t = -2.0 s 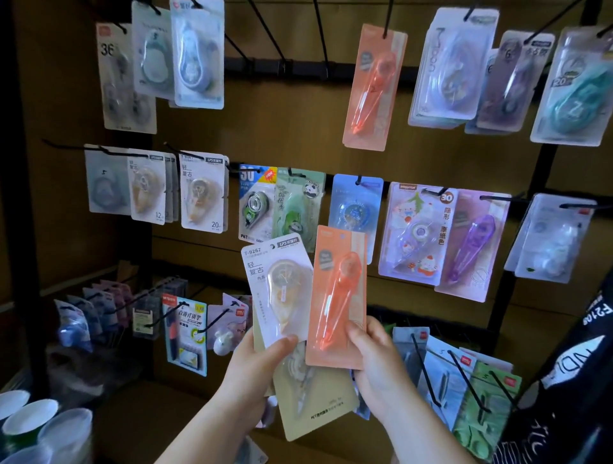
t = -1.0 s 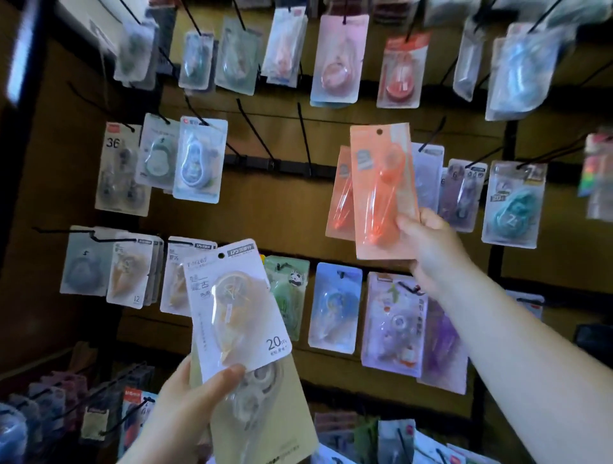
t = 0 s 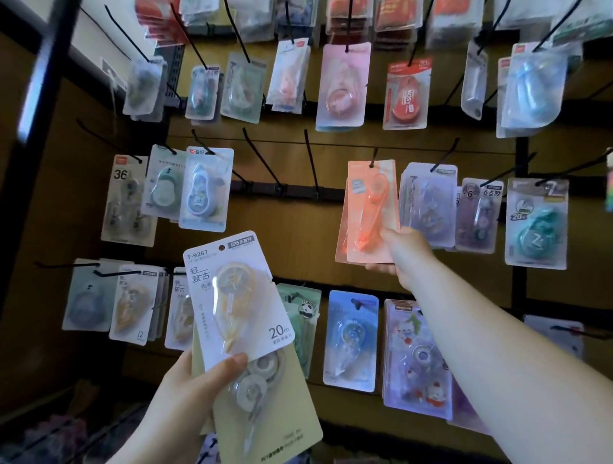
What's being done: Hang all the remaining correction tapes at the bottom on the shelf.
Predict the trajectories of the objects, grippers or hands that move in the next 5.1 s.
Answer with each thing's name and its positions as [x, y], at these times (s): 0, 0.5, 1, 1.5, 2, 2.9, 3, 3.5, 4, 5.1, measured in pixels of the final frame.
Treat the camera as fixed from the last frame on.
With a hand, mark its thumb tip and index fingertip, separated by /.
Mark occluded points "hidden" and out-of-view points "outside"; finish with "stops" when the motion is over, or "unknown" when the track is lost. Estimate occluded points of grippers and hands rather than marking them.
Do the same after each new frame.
orange correction tape pack: [372, 211] [360, 218] [334, 236] stops
yellow correction tape on white card: [237, 299] [229, 304] [249, 309] [247, 309] [273, 292] [322, 169] [321, 168] [321, 170] [323, 168] [330, 191]
white correction tape on cream card: [261, 394] [248, 396] [278, 409] [275, 414] [271, 406] [187, 376] [184, 373] [186, 377] [180, 374] [201, 347]
white correction tape on cream card: hidden hidden hidden hidden [225, 334] [180, 283] [179, 282] [181, 286] [175, 283] [192, 265]
left hand: [249, 358]/[241, 337] [233, 356]/[235, 336] [255, 362]/[260, 344] [259, 364]/[260, 343] [281, 392]/[263, 348] [179, 418]/[210, 329] [176, 414]/[207, 331] [191, 401]/[201, 331] [169, 391]/[195, 329] [220, 351]/[212, 305]
right hand: [375, 225]/[373, 229] [359, 246]/[374, 228] [273, 315]/[281, 295] [272, 317]/[268, 293] [295, 306]/[294, 304] [339, 177]/[335, 176] [339, 176]/[334, 174] [329, 184]/[328, 184] [339, 171]/[335, 171] [319, 217]/[330, 196]

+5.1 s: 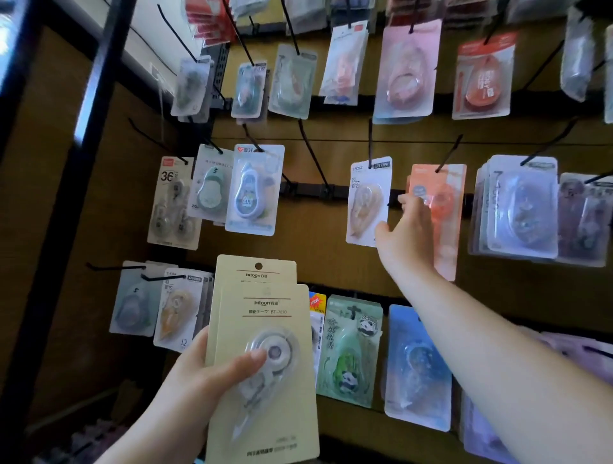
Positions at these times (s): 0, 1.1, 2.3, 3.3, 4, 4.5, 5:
white correction tape on cream card: [262, 373] [342, 219] [312, 196] hidden [311, 233] stops
white correction tape on cream card: [251, 274] [240, 294] [200, 305] [292, 184] [290, 165] [299, 182] [310, 196]
left hand: [289, 384]/[270, 320] [241, 295]/[248, 285] [203, 319]/[216, 306] [273, 216]/[238, 177] [269, 190]/[254, 164] [282, 206]/[271, 183] [293, 222]/[283, 197]
right hand: [384, 220]/[395, 195] [369, 220]/[367, 220] [330, 200]/[342, 194] [320, 158]/[318, 169] [320, 141]/[312, 148] [326, 160]/[321, 167] [333, 190]/[334, 177]

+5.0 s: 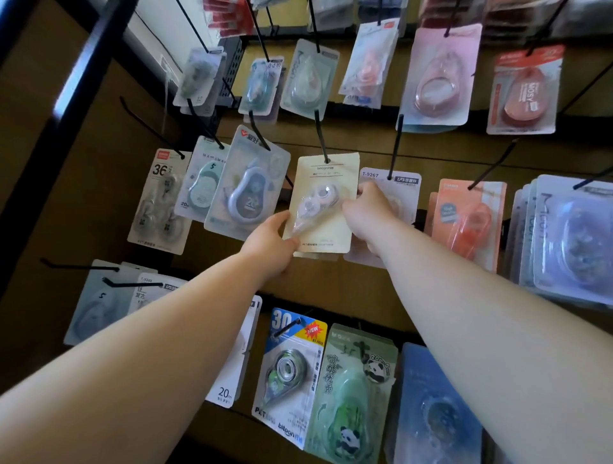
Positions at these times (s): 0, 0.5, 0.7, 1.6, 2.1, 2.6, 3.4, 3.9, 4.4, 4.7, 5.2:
left hand: [298, 232]/[287, 202] [267, 277]/[260, 253] [225, 360]/[236, 360] outside unknown
right hand: [347, 199]/[349, 185] [356, 234]/[357, 209] [359, 266]/[350, 256] unknown

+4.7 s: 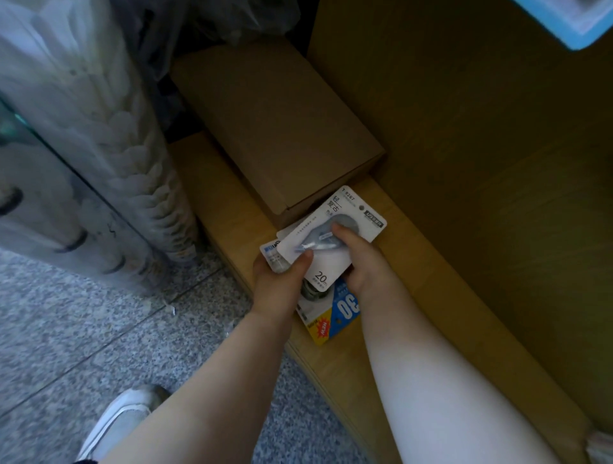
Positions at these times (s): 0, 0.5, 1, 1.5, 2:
grey-blue correction tape on white card: [331, 237] [344, 296] outside hidden hidden
pink correction tape on white card: [289, 231] [309, 268] [382, 391] hidden hidden
green correction tape on blue and white 30 card: [319, 301] [334, 361] [346, 413] hidden hidden
left hand: [308, 249]/[284, 243] [336, 291]/[319, 272] outside unknown
right hand: [324, 226]/[322, 232] [337, 290]/[336, 275] outside unknown

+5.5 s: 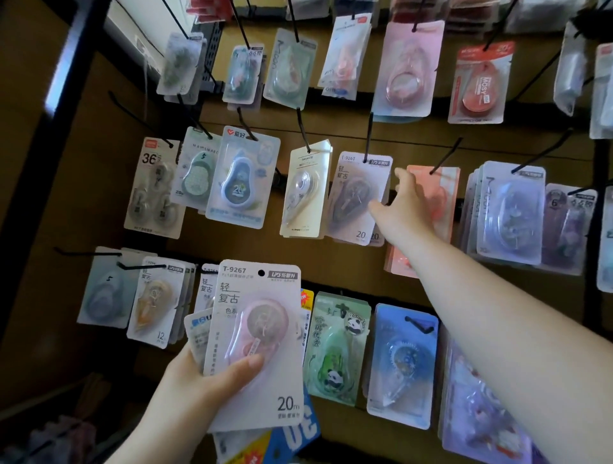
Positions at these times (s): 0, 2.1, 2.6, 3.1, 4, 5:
pink correction tape on white card: [255, 344] [377, 157] [372, 180] [363, 195] stops
green correction tape on blue and white 30 card: [263, 435] [263, 382] [249, 386] [235, 390] [309, 463] [306, 439]
left hand: [267, 367]/[251, 329] [277, 359]/[263, 329] unknown
right hand: [373, 197]/[392, 163] [411, 156]/[401, 151] [400, 181]/[396, 174] [388, 195]/[385, 193] outside [342, 360]/[346, 373]

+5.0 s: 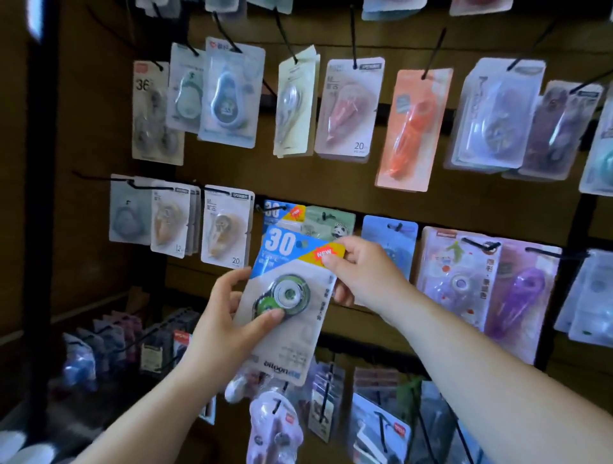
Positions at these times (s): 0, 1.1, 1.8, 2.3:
green correction tape on blue and white 30 card: [287, 304] [248, 264] [271, 247] [277, 244]
left hand: [281, 311]/[258, 272] [233, 255]/[219, 223] [270, 261]/[247, 224] [269, 275]/[250, 245]
right hand: [319, 251]/[320, 258] [285, 231]/[274, 209] [296, 227]/[299, 196] [288, 268]/[302, 230]

